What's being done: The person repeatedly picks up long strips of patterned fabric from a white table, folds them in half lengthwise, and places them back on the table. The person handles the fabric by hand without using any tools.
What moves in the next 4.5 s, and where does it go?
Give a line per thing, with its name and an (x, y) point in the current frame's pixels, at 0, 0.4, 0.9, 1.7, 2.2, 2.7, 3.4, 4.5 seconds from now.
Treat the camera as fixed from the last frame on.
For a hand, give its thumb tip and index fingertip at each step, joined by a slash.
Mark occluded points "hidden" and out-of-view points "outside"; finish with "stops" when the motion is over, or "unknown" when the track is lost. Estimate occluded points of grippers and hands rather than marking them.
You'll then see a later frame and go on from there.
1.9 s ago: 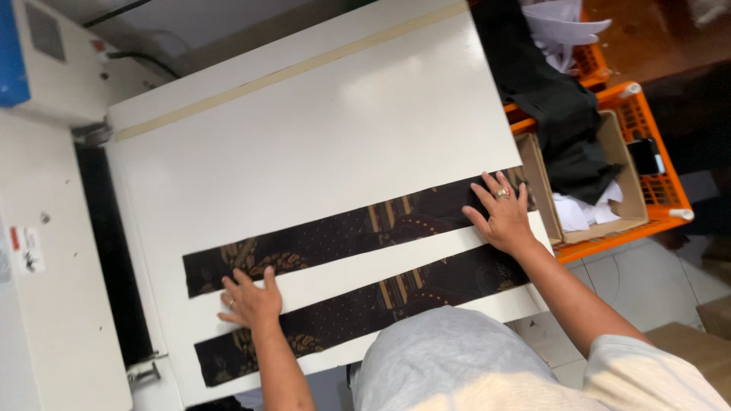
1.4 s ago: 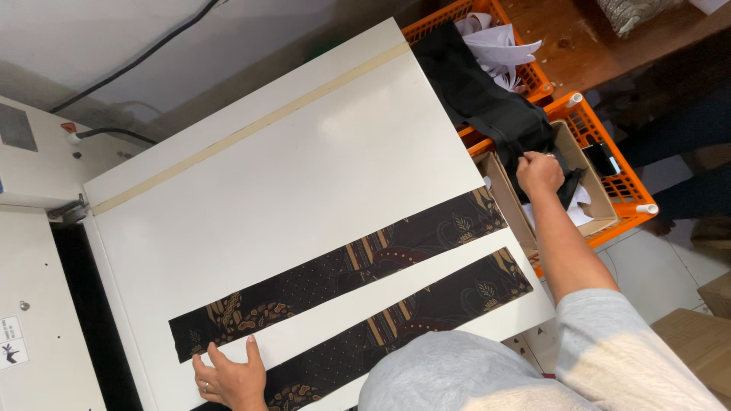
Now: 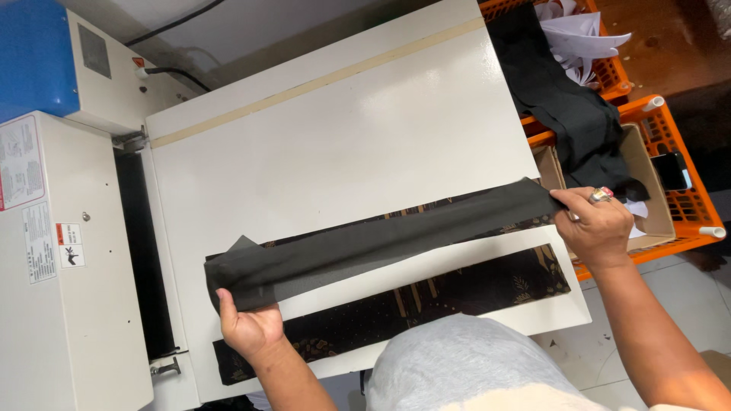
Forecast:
dark batik patterned fabric strip: (383, 217) (383, 217) (383, 217) (383, 217) (383, 217) (383, 217) (372, 210) (297, 250)
plain black interfacing strip: (383, 242) (388, 246) (379, 234) (385, 233) (389, 233) (379, 233) (367, 231) (294, 274)
left hand: (220, 290)/(222, 267) (235, 291)/(233, 272) (237, 266)/(221, 258) (248, 257)/(229, 254) (237, 260)/(222, 258) (239, 263)/(219, 262) (330, 252)/(292, 247) (250, 263)/(215, 277)
right hand: (567, 202)/(556, 194) (568, 198)/(561, 188) (538, 200)/(546, 176) (538, 189)/(554, 181) (559, 194)/(569, 194) (553, 195)/(563, 193) (568, 192)/(580, 190) (509, 214)/(521, 192)

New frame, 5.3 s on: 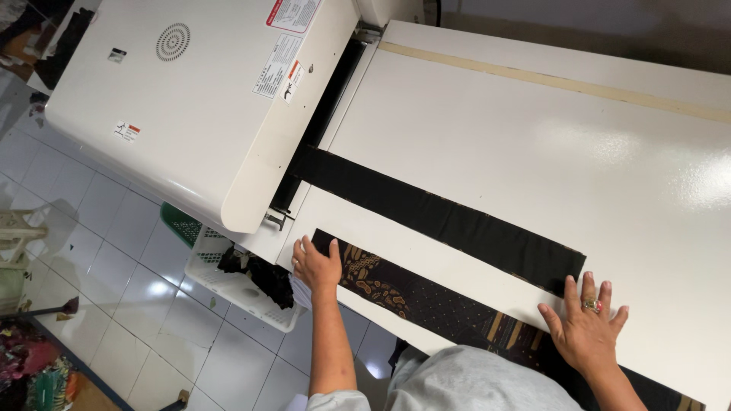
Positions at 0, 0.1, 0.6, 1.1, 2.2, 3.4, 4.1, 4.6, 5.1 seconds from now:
dark batik patterned fabric strip: (485, 325) (485, 325) (485, 325) (476, 330) (485, 316) (557, 181) (536, 188) stops
left hand: (336, 242)/(304, 236) (355, 232)/(326, 220) (400, 233)/(373, 212) (334, 246)/(312, 240) (325, 216)/(326, 216) (438, 145)/(416, 118) (397, 184)/(377, 146) (587, 257)/(591, 205) (662, 346)/(646, 351)
right hand: (543, 308)/(570, 280) (542, 305)/(568, 279) (557, 312)/(577, 292) (593, 329)/(608, 320) (503, 319)/(516, 281) (726, 291)/outside outside outside outside

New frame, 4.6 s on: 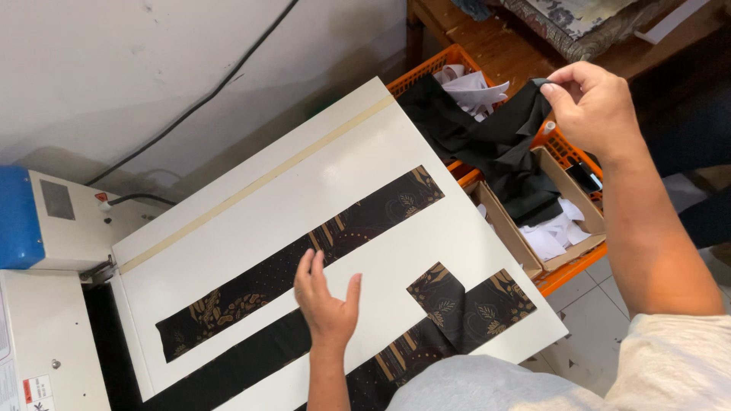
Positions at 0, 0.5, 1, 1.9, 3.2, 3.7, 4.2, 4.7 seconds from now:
plain black interfacing strip: (503, 131) (457, 341) (412, 323) (377, 306) (299, 227) (290, 227) stops
left hand: (358, 274)/(318, 250) (391, 331)/(396, 338) (350, 373)/(345, 374) outside/(331, 394) (197, 298)/(187, 302) (187, 292)/(182, 292) (190, 300)/(173, 299) (190, 306)/(174, 300)
right hand: (540, 88)/(543, 87) (506, 315)/(468, 279) (494, 199)/(494, 214) (444, 215)/(455, 191) (428, 160)/(436, 141) (434, 154)/(434, 132) (434, 164)/(436, 137) (426, 165)/(433, 157)

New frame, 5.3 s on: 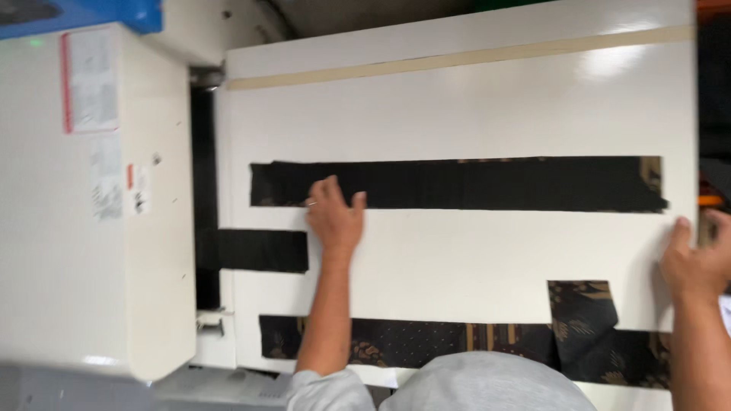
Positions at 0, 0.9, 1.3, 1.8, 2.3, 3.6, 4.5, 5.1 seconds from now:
dark batik patterned fabric strip: (463, 162) (397, 172) (379, 175) (373, 173) (374, 179) hidden hidden hidden
plain black interfacing strip: (451, 185) (394, 193) (377, 196) (365, 197) (352, 180) stops
dark batik patterned fabric strip: (463, 339) (463, 339) (463, 339) (463, 339) (462, 349) (448, 261) (456, 247) (452, 240)
left hand: (359, 198)/(330, 181) (314, 191)/(277, 192) (303, 192)/(266, 195) (427, 216)/(387, 189) (547, 334)/(546, 289) (276, 285)/(262, 295) (344, 254)/(309, 236) (339, 271)/(305, 255)
right hand: (671, 233)/(688, 229) (631, 245)/(659, 235) (626, 246)/(660, 232) (592, 290)/(606, 264) (598, 365)/(586, 346) (675, 258)/(684, 254) (663, 249)/(677, 232) (705, 219)/(717, 219)

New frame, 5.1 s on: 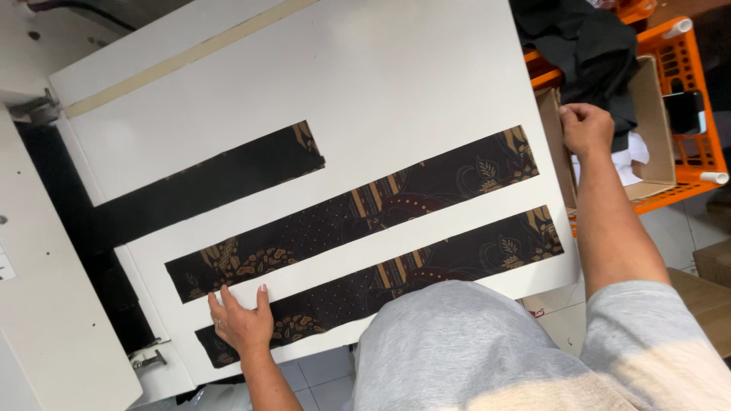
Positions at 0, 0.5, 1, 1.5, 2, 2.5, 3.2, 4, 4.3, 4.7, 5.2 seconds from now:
plain black interfacing strip: hidden hidden (557, 25) (602, 51) (435, 252) (461, 336) (418, 313) (416, 261) (395, 262) (386, 254) (375, 264)
left hand: (263, 289)/(222, 288) (266, 295)/(226, 292) (264, 298)/(226, 293) (303, 262)/(283, 248) (302, 247)/(313, 230) (436, 345)/(424, 341) outside/(414, 388) (318, 362)/(315, 349) (266, 355)/(262, 349) (238, 337)/(233, 333) (233, 372)/(207, 364)
right hand: (563, 109)/(573, 105) (555, 102)/(557, 103) (561, 57)/(600, 50) (641, 71)/(646, 65) (476, 312)/(457, 286) (495, 334)/(454, 297) (473, 266)/(407, 255) (537, 148)/(526, 156) (554, 151)/(546, 152) (555, 183)/(546, 177) (447, 230)/(439, 199)

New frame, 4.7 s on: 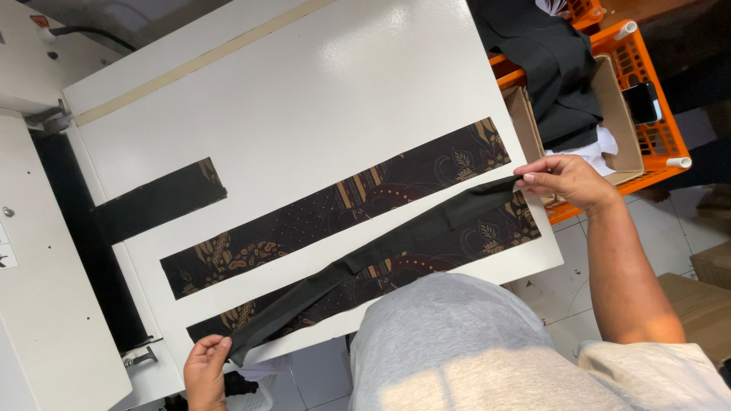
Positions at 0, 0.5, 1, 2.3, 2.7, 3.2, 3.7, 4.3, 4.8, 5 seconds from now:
plain black interfacing strip: (371, 251) (354, 254) (368, 292) (404, 275) (408, 270) (343, 323) (303, 275) (321, 210) (348, 201) (352, 198)
left hand: (227, 340)/(223, 336) (216, 361)/(189, 352) (200, 365)/(182, 359) (283, 387)/(299, 318) (292, 311)/(303, 313) (42, 370)/(40, 374) (63, 340)/(69, 340) (164, 260)/(165, 265) (189, 267)/(174, 270) (189, 268)/(176, 271)
right hand: (528, 177)/(520, 172) (421, 219)/(413, 190) (279, 338)/(275, 332) (333, 342)/(338, 329) (316, 350)/(307, 319) (395, 315)/(407, 304) (470, 211)/(471, 211) (455, 144)/(460, 141) (478, 131)/(491, 130) (477, 124)/(493, 127)

